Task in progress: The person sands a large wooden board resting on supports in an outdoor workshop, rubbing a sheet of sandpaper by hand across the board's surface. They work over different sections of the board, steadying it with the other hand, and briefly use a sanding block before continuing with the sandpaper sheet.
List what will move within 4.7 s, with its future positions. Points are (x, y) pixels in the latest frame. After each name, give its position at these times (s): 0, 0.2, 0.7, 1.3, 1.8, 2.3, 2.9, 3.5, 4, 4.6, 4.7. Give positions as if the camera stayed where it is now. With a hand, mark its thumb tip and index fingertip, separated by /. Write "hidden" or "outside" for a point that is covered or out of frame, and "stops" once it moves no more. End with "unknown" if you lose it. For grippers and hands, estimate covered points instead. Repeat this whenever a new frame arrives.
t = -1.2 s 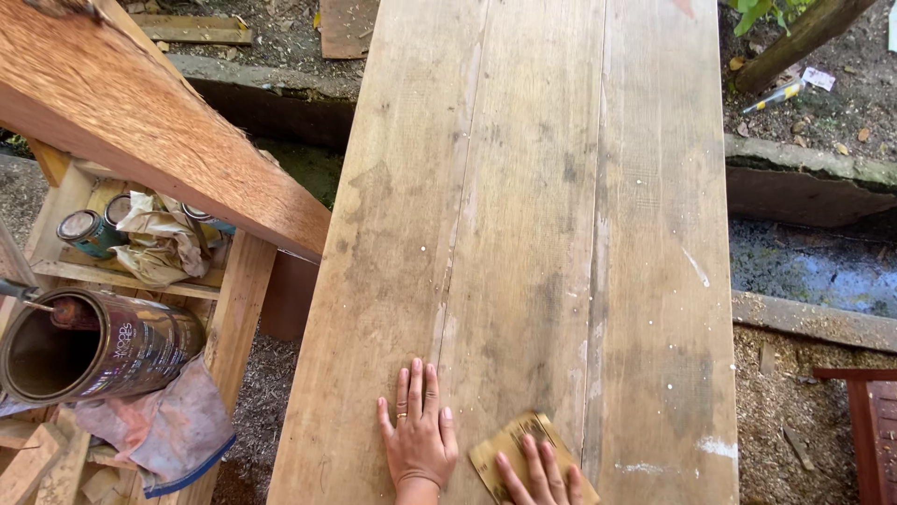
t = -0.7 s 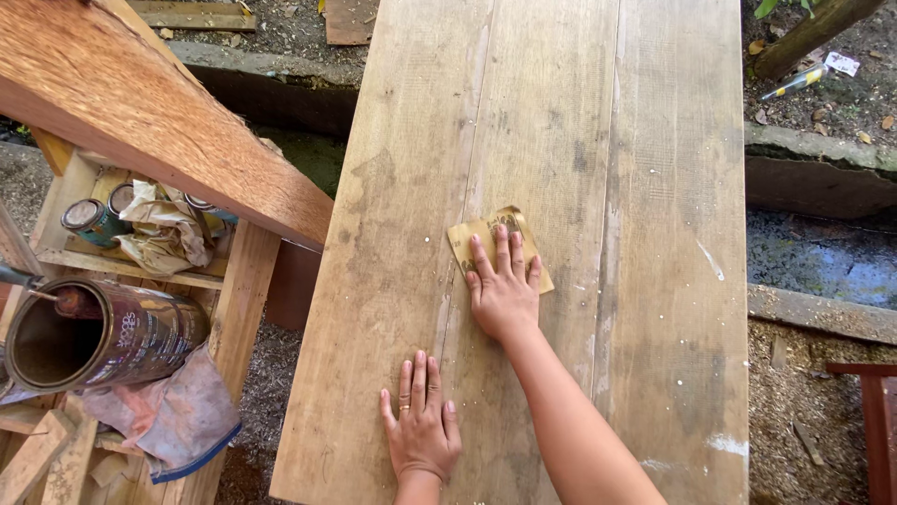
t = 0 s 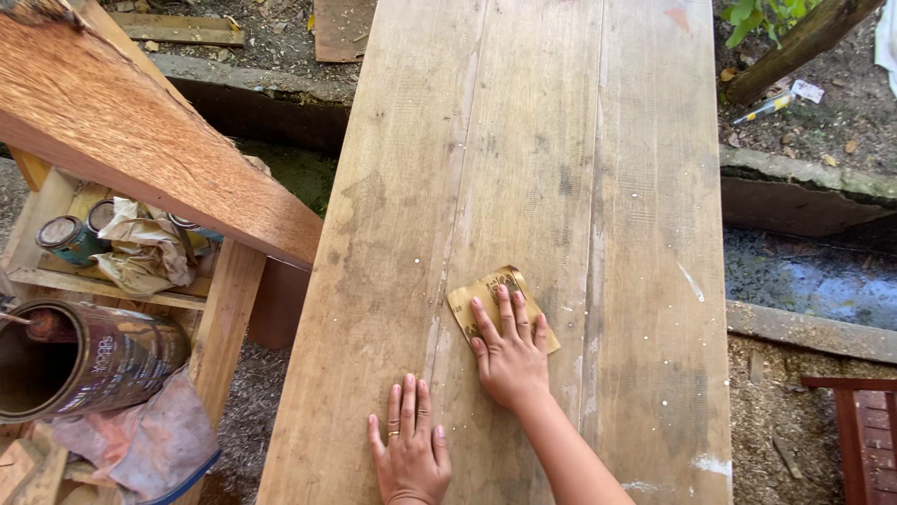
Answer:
tan sandpaper sheet: (503, 317) (507, 327) (549, 380) (557, 293) (528, 417) (546, 326) (562, 274) (519, 375) (512, 396) (480, 274) (491, 316)
left hand: (439, 427)/(418, 380) (439, 424)/(419, 378) (440, 418)/(421, 372) (438, 413)/(422, 367) stops
right hand: (476, 340)/(478, 301) (482, 354)/(484, 313) (517, 395)/(526, 354) (537, 322)/(538, 284) (506, 449)/(503, 412) (518, 346)/(525, 308) (527, 282)/(544, 248) (502, 411)/(500, 368) (489, 437)/(490, 391) (456, 305)/(457, 265) (468, 353)/(470, 309)

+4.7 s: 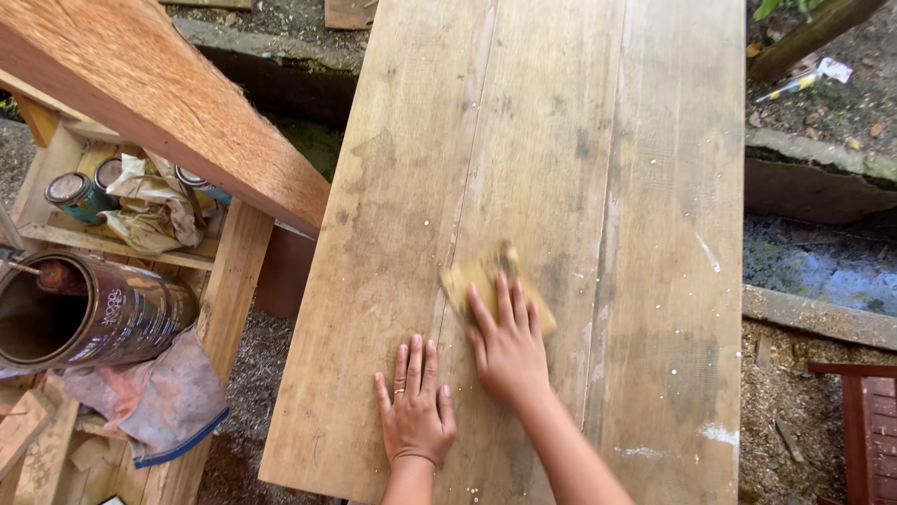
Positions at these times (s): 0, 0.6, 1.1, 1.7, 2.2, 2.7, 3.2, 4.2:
tan sandpaper sheet: (498, 297) (546, 264) (551, 426) (571, 354) (574, 235) (557, 354) (573, 235) (562, 292)
right hand: (473, 334)/(476, 290) (517, 288)/(527, 252) (516, 449)/(525, 413) (538, 379)/(559, 337) (539, 251)/(559, 218) (529, 384)/(540, 343) (539, 251)/(555, 218) (533, 314)/(549, 281)

